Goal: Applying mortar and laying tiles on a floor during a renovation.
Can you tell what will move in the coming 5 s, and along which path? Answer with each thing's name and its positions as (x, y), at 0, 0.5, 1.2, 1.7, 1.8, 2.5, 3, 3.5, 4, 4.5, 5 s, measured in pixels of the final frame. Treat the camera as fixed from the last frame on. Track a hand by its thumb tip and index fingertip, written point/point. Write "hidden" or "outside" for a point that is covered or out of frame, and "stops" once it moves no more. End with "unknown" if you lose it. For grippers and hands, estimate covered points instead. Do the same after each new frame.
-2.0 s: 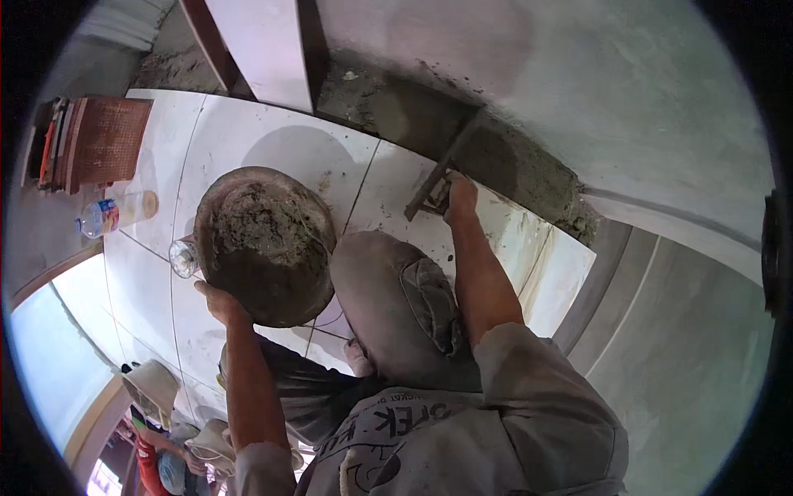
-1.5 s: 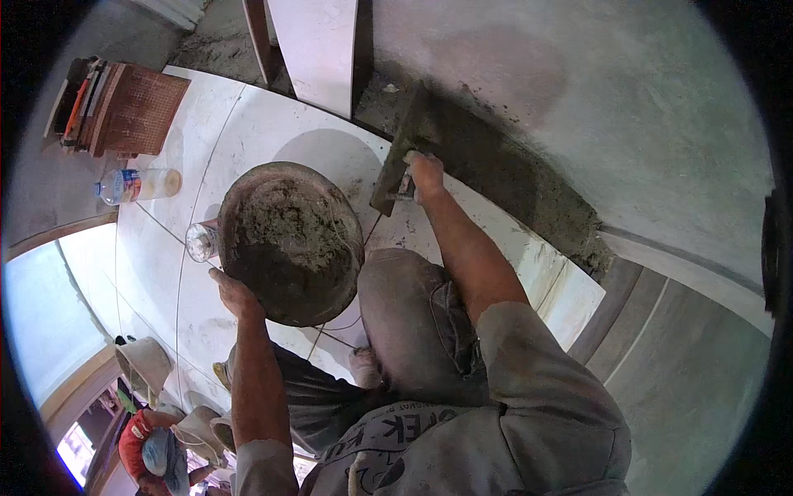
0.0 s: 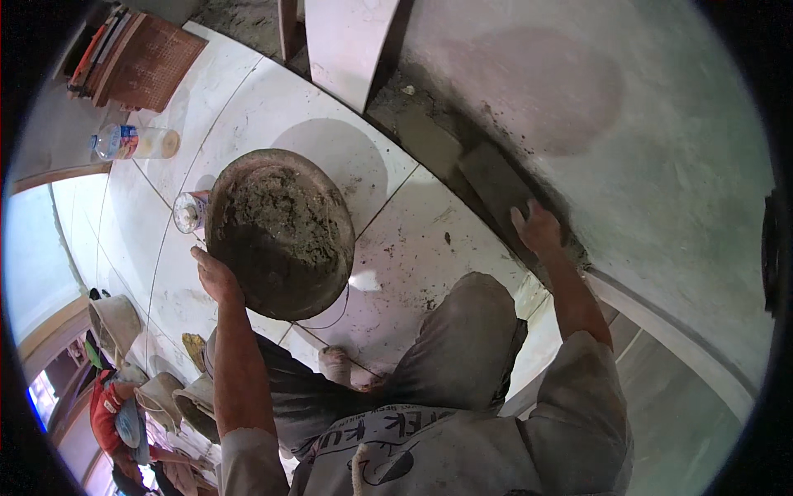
rectangular mortar trowel: (508, 198) (506, 195) (512, 212) (555, 289) (556, 297) (536, 277) (545, 285) (508, 249) (440, 190) (478, 179) (552, 275)
right hand: (510, 211)/(527, 202) (504, 196)/(520, 190) (511, 217)/(525, 217) (559, 296)/(569, 299) (559, 301)/(567, 307) (543, 279)/(540, 289) (551, 287)/(545, 299) (516, 247)/(511, 259) (448, 183)/(448, 195) (476, 188)/(490, 185) (554, 288)/(563, 277)

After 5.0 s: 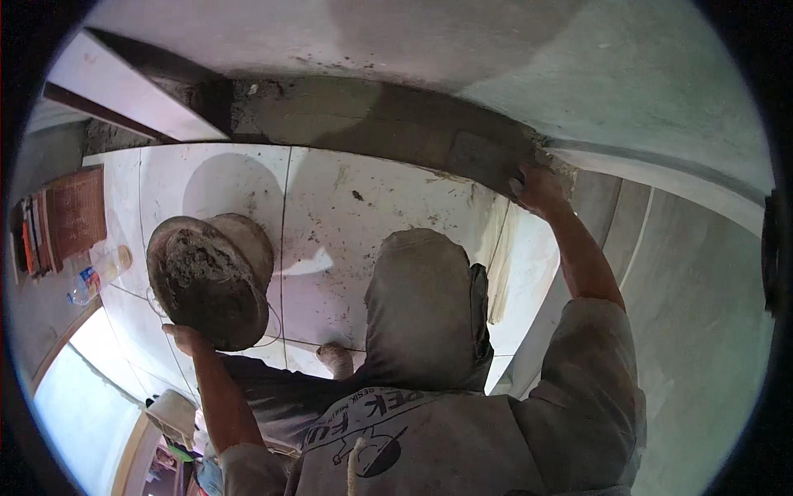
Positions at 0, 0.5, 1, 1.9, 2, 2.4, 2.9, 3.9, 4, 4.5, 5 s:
rectangular mortar trowel: (506, 171) (565, 185) (428, 136) (514, 163) (450, 141) (345, 120) (544, 182) (503, 206) (493, 198) (470, 158) (393, 147)
right hand: (514, 184)/(521, 167) (567, 199)/(579, 191) (438, 151)/(454, 146) (518, 180)/(530, 157) (465, 160)/(479, 145) (353, 138)/(363, 132) (545, 194)/(555, 186) (524, 196)/(512, 201) (515, 188)/(504, 190) (469, 152)/(471, 154) (387, 157)/(398, 154)

